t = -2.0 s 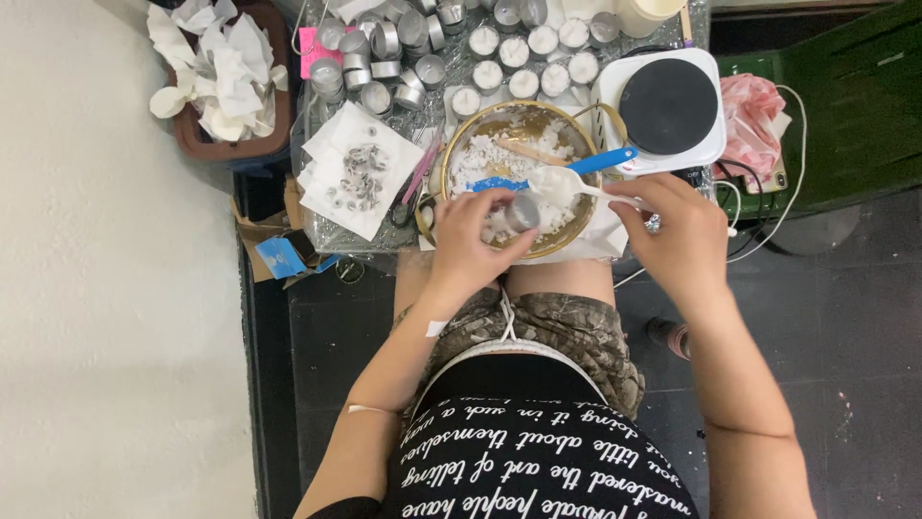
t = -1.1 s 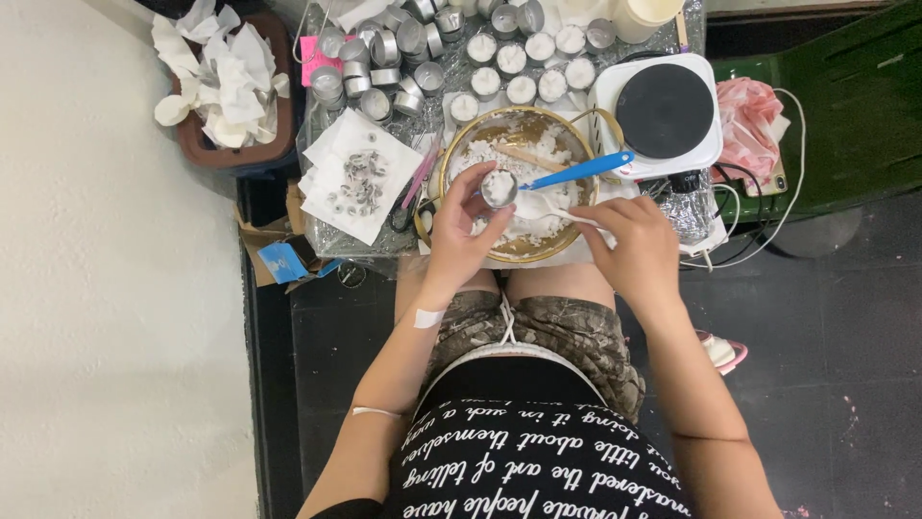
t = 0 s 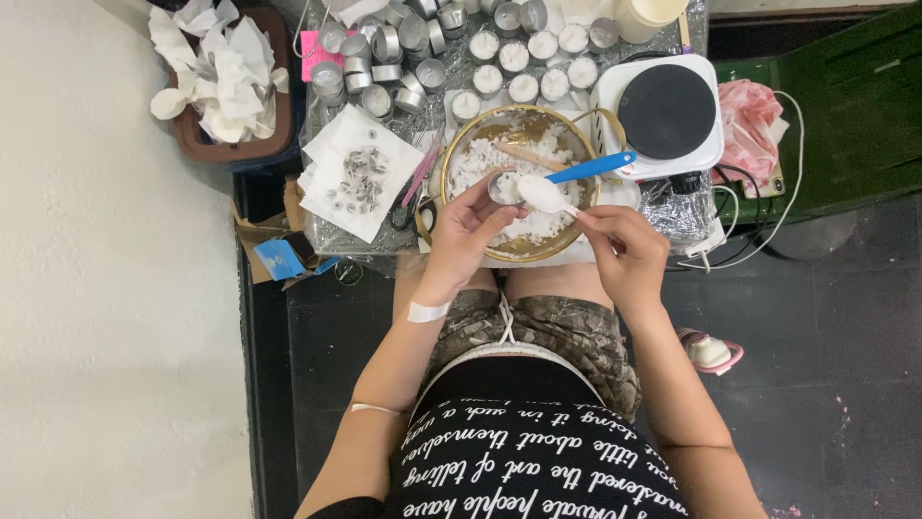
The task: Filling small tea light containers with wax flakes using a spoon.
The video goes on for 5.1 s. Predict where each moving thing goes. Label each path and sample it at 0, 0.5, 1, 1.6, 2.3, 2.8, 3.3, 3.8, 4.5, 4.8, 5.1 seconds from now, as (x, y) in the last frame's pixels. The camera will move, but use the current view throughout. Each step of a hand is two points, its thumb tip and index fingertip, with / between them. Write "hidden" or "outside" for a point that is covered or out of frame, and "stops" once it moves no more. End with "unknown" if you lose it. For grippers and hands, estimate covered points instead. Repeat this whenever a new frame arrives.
small metal tea light cup: (506, 187) (509, 181) (499, 194) (516, 193) (523, 187) (528, 189) (486, 183) (474, 183) (512, 204) (530, 197) (527, 191)
white plastic spoon: (571, 209) (591, 211) (548, 220) (622, 235) (622, 235) (622, 235) (548, 215) (533, 226) (582, 193) (576, 193) (595, 222)
left hand: (514, 214)/(511, 169) (517, 209)/(512, 163) (504, 199)/(507, 167) (498, 191)/(499, 162) (510, 211)/(530, 187) (517, 213)/(515, 186) (501, 205)/(478, 162) (490, 204)/(465, 168) (523, 226)/(498, 164) (533, 220)/(533, 178) (525, 214)/(518, 182)
right hand: (583, 221)/(584, 219) (597, 224)/(600, 217) (554, 229)/(549, 216) (539, 203)/(524, 164) (531, 206)/(525, 163) (535, 206)/(529, 163) (538, 220)/(547, 202) (543, 230)/(543, 223) (587, 202)/(593, 188) (583, 202)/(584, 191) (571, 211)/(575, 191)

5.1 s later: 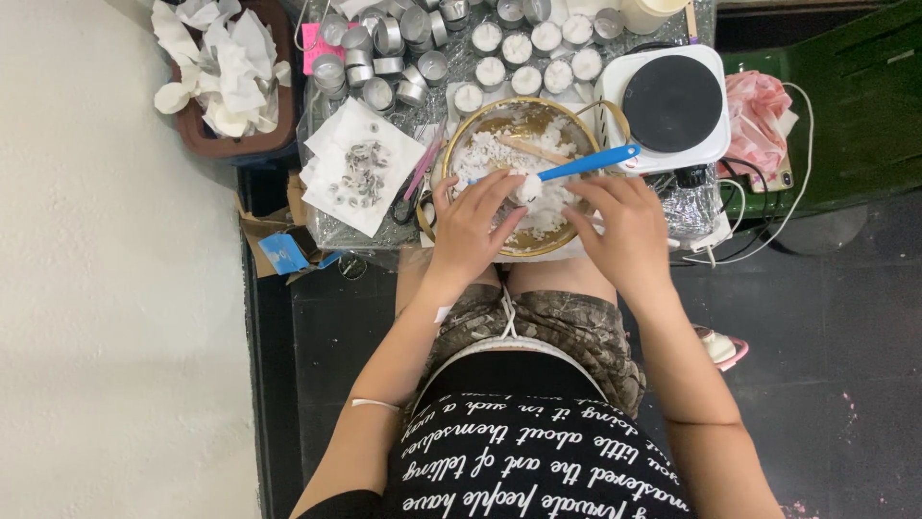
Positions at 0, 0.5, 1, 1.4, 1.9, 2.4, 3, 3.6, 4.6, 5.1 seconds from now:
small metal tea light cup: (526, 187) (513, 206) (508, 197) (509, 201) (513, 201) (522, 211) (505, 199) (492, 199) (516, 196) (524, 200)
white plastic spoon: (588, 215) (626, 227) stops
left hand: (523, 210)/(516, 178) (524, 216)/(518, 195) (523, 218)/(507, 182) (508, 206)/(500, 183) (509, 201)/(502, 186) (521, 230)/(520, 186) (513, 217)/(503, 180) (508, 200)/(503, 182) (506, 188)/(510, 174) (526, 224)/(526, 175)
right hand: (569, 207)/(573, 187) (533, 213)/(528, 194) (534, 204)/(529, 177) (515, 220)/(515, 184) (518, 212)/(521, 187) (523, 207)/(523, 187) (537, 201)/(534, 189) (541, 194)/(541, 175) (511, 219)/(518, 172) (526, 205)/(534, 184)

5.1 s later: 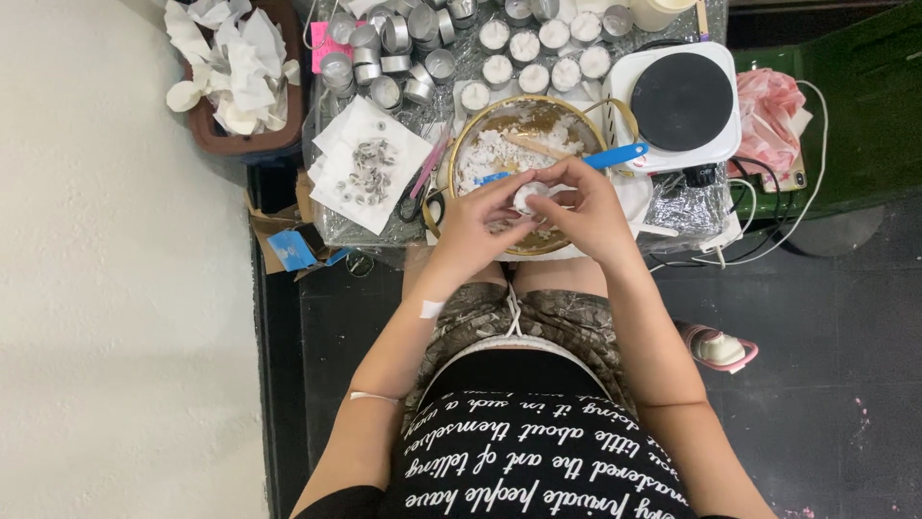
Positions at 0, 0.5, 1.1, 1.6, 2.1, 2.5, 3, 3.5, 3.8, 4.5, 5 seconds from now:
small candle wick with metal tab: hidden hidden hidden hidden (389, 101) (528, 181) (534, 181) (534, 184) (532, 180) (540, 182) (537, 186)
left hand: (533, 222)/(532, 172) (529, 213)/(522, 154) (386, 163)/(386, 150) (401, 126)/(392, 118) (399, 117)/(393, 87) (525, 192)/(527, 182) (530, 183)/(530, 171) (532, 191)/(534, 179) (528, 189)/(527, 178) (534, 190)/(536, 182) (533, 191)/(529, 189)
right hand: (532, 202)/(541, 181) (544, 201)/(534, 167) (552, 204)/(548, 167) (549, 205)/(544, 170) (547, 208)/(544, 174) (545, 211)/(547, 172) (537, 207)/(540, 183) (538, 195)/(545, 178) (536, 197)/(543, 172) (533, 208)/(557, 162) (533, 212)/(557, 172)

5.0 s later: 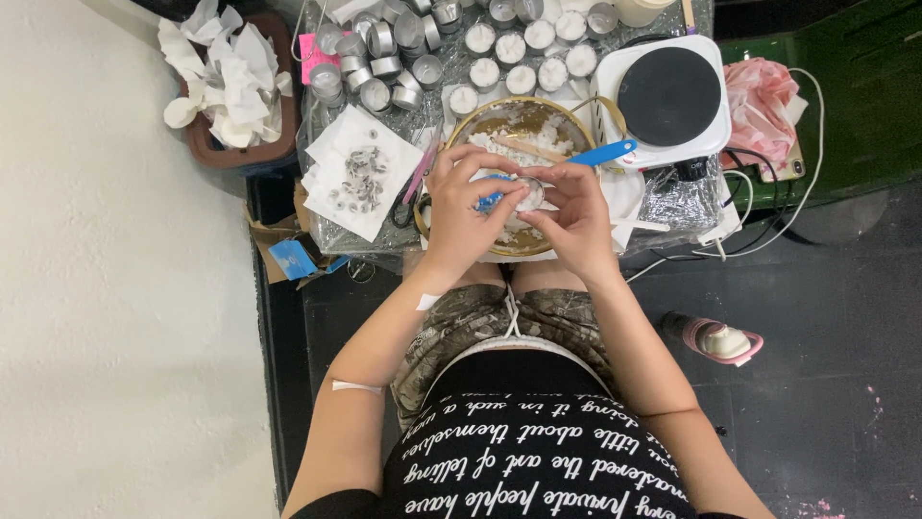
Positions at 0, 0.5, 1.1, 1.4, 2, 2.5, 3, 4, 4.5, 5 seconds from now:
small metal tea light cup: (527, 193) (522, 190) (501, 192) (509, 202) (508, 201) (511, 199) (518, 216) (477, 189) (476, 180) (478, 187)
white plastic spoon: (617, 222) (617, 222) (617, 222) (617, 222) (617, 222) (617, 222) (617, 222) (662, 200) (537, 226) (563, 200)
small candle wick with metal tab: (527, 189) (523, 187) (501, 191) hidden hidden hidden hidden (479, 188) (477, 177) (480, 186)
left hand: (523, 194)/(520, 193) (522, 224)/(511, 169) (502, 216)/(493, 169) (510, 227)/(506, 174) (519, 231)/(511, 172) (525, 227)/(517, 170) (528, 238)/(521, 206) (493, 210)/(459, 157) (497, 201)/(463, 168) (489, 206)/(462, 166)
right hand: (526, 215)/(548, 175) (525, 213)/(538, 186) (539, 204)/(538, 189) (523, 205)/(528, 191) (527, 210)/(526, 194) (524, 210)/(523, 200) (530, 214)/(528, 196) (579, 203)/(574, 199) (548, 237)/(539, 229) (570, 211)/(566, 199)

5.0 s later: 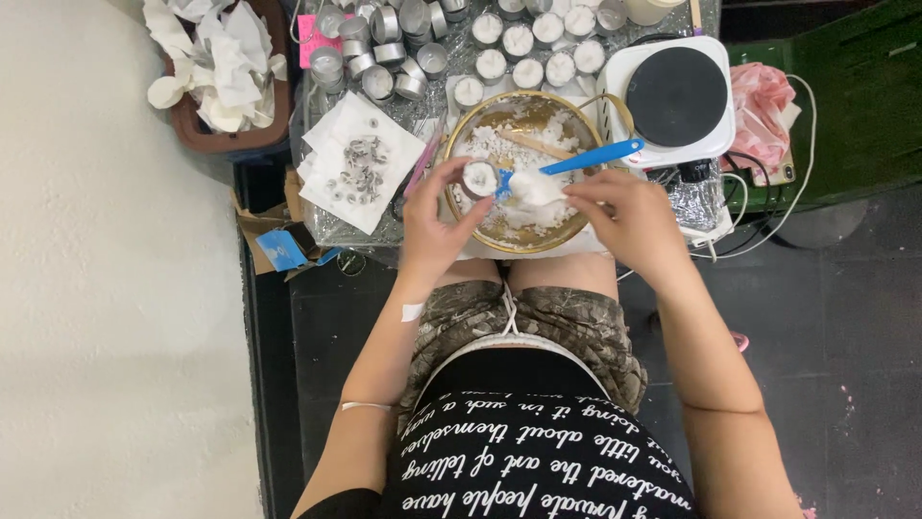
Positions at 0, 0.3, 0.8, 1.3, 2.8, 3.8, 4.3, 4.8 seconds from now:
small metal tea light cup: (478, 179) (525, 187) (527, 183) (529, 183) (513, 187) (433, 163) (446, 173) (517, 167)
white plastic spoon: (568, 193) (588, 167) (571, 182) (589, 181) (591, 175) (508, 153) (537, 138) (573, 153)
small candle wick with metal tab: (480, 177) (527, 187) hidden hidden hidden hidden hidden hidden
left hand: (489, 198)/(462, 157) (533, 213)/(519, 165) (537, 206)/(512, 155) (535, 207)/(519, 160) (487, 177)/(533, 154) (405, 153)/(446, 145) (410, 150)/(463, 159) (488, 141)/(535, 160)
right hand: (571, 204)/(567, 192) (592, 181)/(592, 167) (578, 199)/(571, 178) (599, 194)/(591, 173) (617, 182)/(590, 172) (509, 154)/(499, 154) (527, 151)/(521, 137) (577, 167)/(564, 153)

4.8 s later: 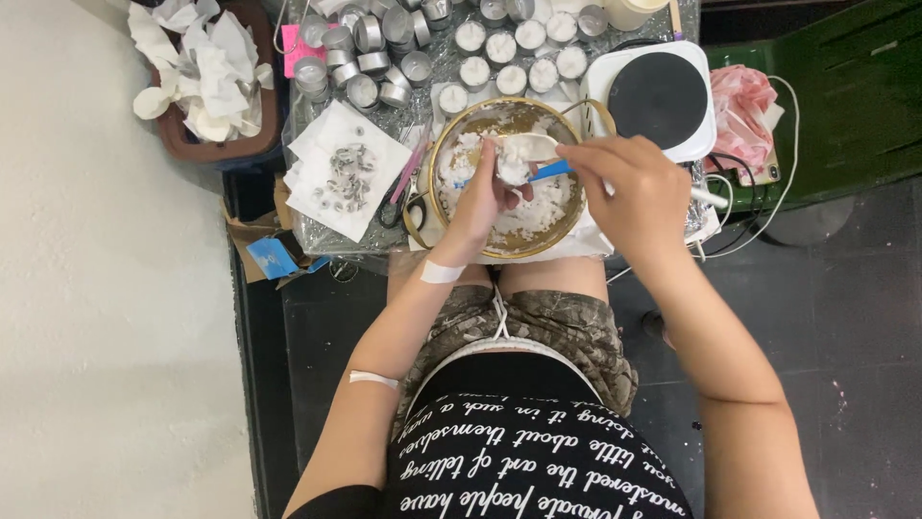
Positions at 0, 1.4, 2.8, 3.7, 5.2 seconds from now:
white plastic spoon: (569, 154) (572, 158) (578, 173) (609, 217) (609, 217)
left hand: (484, 143)/(531, 162) (495, 137)/(537, 150) (505, 165)/(519, 142) (485, 162)/(509, 151) (496, 174)/(516, 156)
right hand: (573, 169)/(561, 154) (582, 162)/(574, 150) (583, 189)/(575, 172) (535, 184)/(528, 155) (513, 187)/(517, 172)

